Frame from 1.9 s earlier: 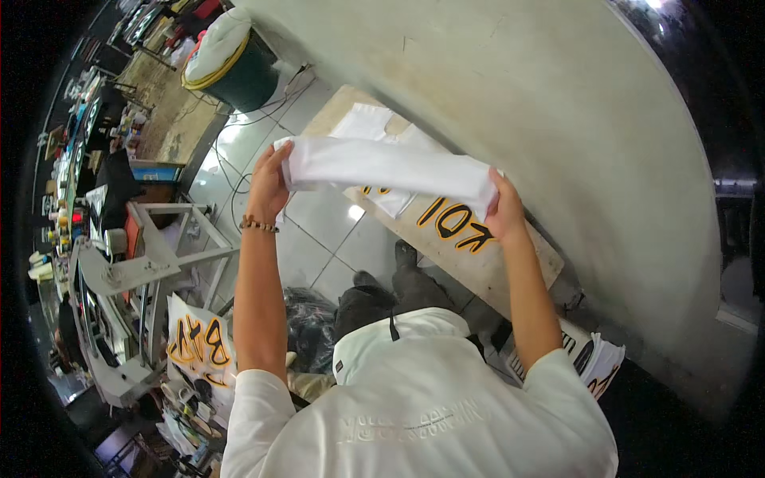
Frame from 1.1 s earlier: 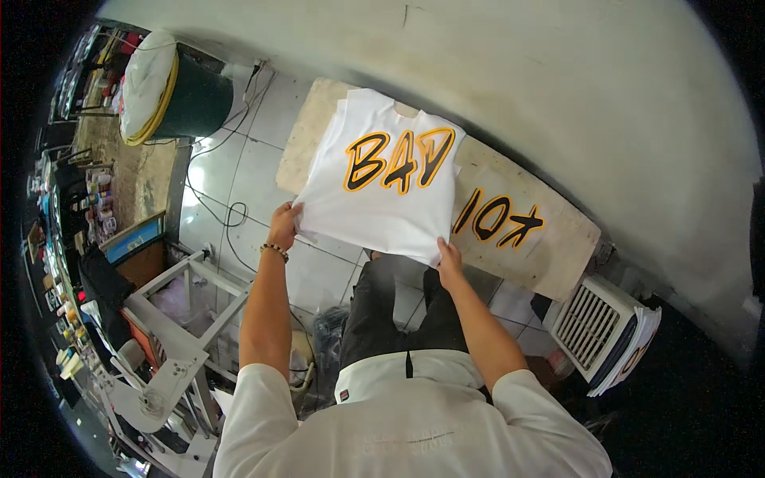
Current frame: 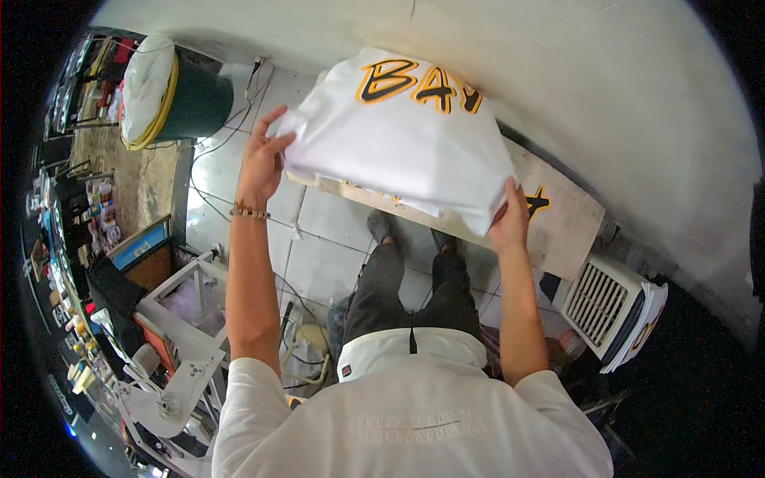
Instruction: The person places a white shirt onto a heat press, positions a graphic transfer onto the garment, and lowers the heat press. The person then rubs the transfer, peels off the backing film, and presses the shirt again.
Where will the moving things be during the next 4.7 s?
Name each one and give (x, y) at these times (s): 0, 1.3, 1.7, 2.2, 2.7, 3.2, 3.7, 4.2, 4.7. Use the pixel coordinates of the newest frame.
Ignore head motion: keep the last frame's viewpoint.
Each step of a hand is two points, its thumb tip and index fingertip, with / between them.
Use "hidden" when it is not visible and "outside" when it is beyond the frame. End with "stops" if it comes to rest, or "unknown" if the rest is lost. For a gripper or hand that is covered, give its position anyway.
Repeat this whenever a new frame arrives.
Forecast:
white shirt panel with BAD print: (400, 134) (390, 169) (384, 166) stops
left hand: (293, 132)/(287, 106) (307, 224)/(312, 217) (321, 224)/(317, 215) (353, 287)/(350, 279) (423, 344)/(418, 339) (449, 368)/(439, 362) (504, 391)/(494, 388) (528, 414)/(524, 413) (525, 389)/(523, 386)
right hand: (514, 176)/(502, 168) (428, 249)/(430, 247) (431, 247)/(437, 245) (458, 231)/(460, 229) (503, 253)/(503, 241) (471, 264)/(466, 251) (477, 369)/(466, 358) (496, 404)/(480, 407) (500, 404)/(496, 399)

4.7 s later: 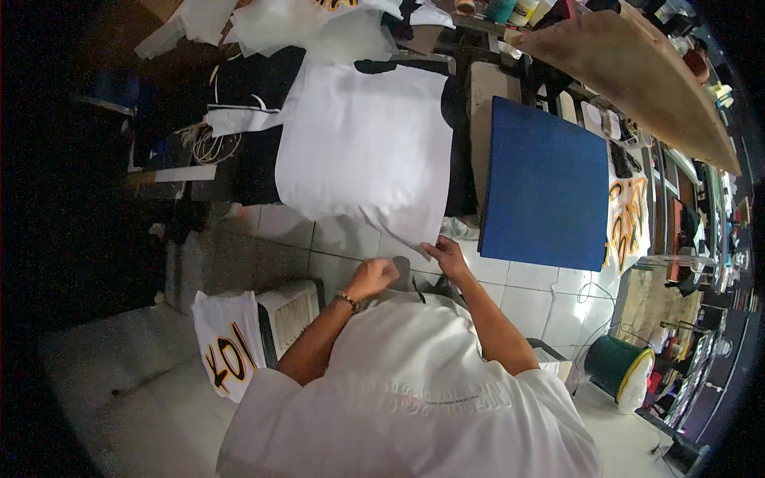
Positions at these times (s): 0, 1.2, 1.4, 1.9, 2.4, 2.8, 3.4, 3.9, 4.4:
plain white shirt panel: (365, 149) (356, 172) (360, 167) (365, 153) (377, 148) (352, 104) (460, 173) (628, 91) (575, 229)
left hand: (396, 274)/(393, 268) (421, 261)/(417, 258) (412, 258)/(409, 255) (383, 235)/(382, 228) (370, 207)/(375, 199) (184, 124)/(183, 81) unknown
right hand: (422, 243)/(425, 243) (421, 249)/(431, 241) (423, 249)/(428, 240) (425, 239)/(440, 215) (362, 240)/(389, 171) (364, 160)/(363, 134) (682, 237)/(683, 223) unknown

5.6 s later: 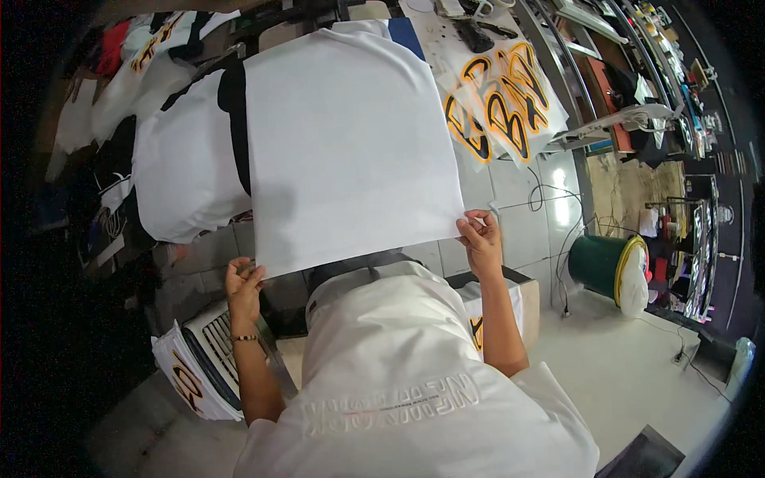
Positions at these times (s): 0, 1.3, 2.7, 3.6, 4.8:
plain white shirt panel: (349, 149) (339, 103) (357, 99) (350, 140) (361, 90)
left hand: (259, 265)/(248, 257) (257, 111)/(251, 104) (198, 163)/(190, 142) (268, 248)/(267, 244) (387, 152)/(384, 155)
right hand: (461, 218)/(469, 212) (444, 116)/(446, 121) (459, 161)/(457, 142) (442, 210)/(447, 208) (411, 161)/(414, 132)

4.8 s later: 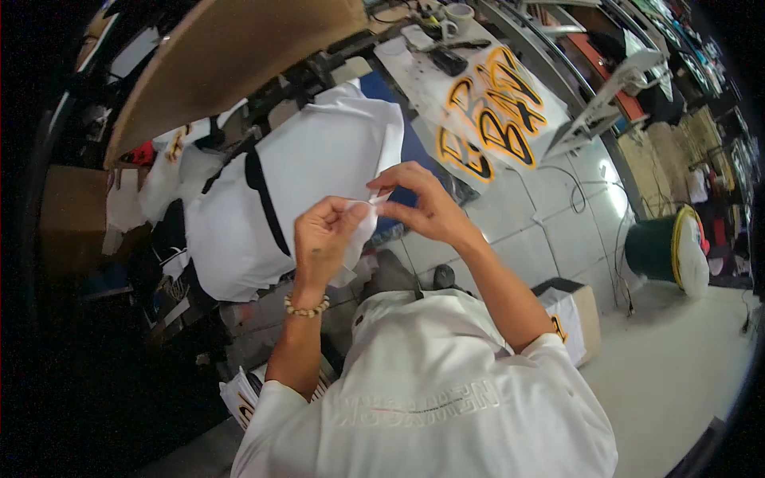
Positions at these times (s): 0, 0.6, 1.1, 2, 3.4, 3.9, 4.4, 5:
plain white shirt panel: (325, 161) (253, 183) (247, 200) (250, 209) (323, 188) (363, 199) (346, 189) (348, 205)
left hand: (359, 205)/(361, 207) (218, 190)/(222, 199) (221, 206)/(231, 206) (244, 232)/(242, 208) (399, 260)/(408, 246) (443, 280)/(453, 265) (440, 261)/(442, 242) (358, 295)/(359, 284)
right hand: (386, 207)/(381, 181) (283, 195)/(275, 170) (261, 214)/(258, 192) (276, 212)/(256, 186) (423, 227)/(417, 198) (479, 246)/(470, 211) (472, 244)/(459, 212) (477, 253)/(471, 231)

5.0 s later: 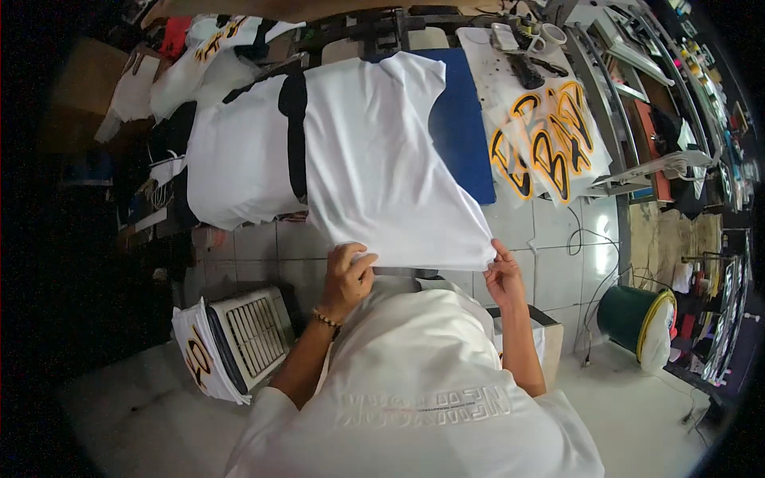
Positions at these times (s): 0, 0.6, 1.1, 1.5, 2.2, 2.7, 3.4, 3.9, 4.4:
plain white shirt panel: (385, 167) (386, 158) (382, 269) (338, 141) (221, 39) (313, 93) (393, 139) (401, 158) (404, 172)
left hand: (364, 264)/(369, 253) (316, 240)/(331, 233) (161, 240)/(158, 214) (182, 36)/(184, 26) (51, 156)/(56, 131) (142, 22)/(148, 8) (287, 207)/(283, 192) (312, 253)/(309, 242) (319, 276)/(316, 267)
right hand: (492, 261)/(492, 238) (495, 250)/(487, 241) (644, 303)/(644, 203) outside (682, 33)/(665, 12) outside (509, 172)/(511, 156) (504, 227)/(509, 212) (496, 260)/(501, 245)

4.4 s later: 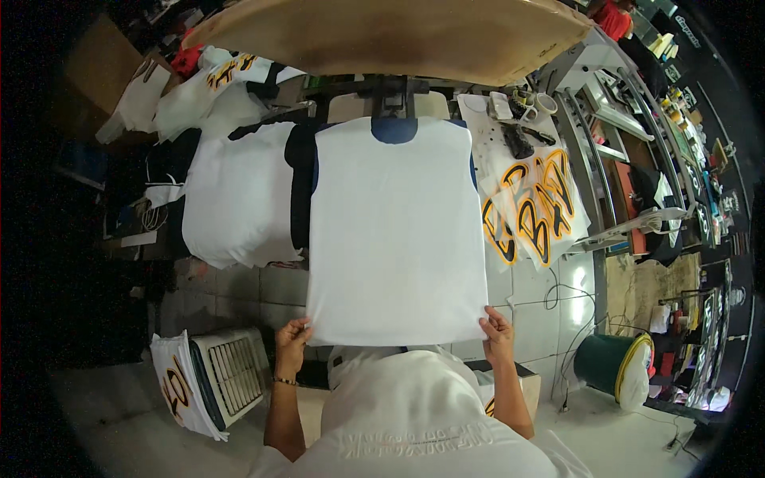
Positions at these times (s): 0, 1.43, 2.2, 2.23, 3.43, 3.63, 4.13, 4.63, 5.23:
plain white shirt panel: (397, 233) (396, 205) (395, 203) (395, 202) (394, 203) (395, 202) (397, 202) (395, 211) (394, 213)
left hand: (310, 327)/(308, 317) (327, 137)/(318, 137) (364, 131)/(361, 124) (364, 130)/(362, 124) (313, 133)/(310, 141) (319, 131)/(323, 142) (319, 126)/(315, 128) (315, 264)/(317, 273) (302, 283)/(301, 289)
right hand: (480, 319)/(485, 306) (442, 133)/(446, 129) (438, 130)/(442, 127) (438, 130)/(441, 128) (472, 127)/(470, 133) (470, 126)/(465, 136) (466, 122)/(470, 129) (481, 247)/(479, 257) (484, 270)/(492, 275)

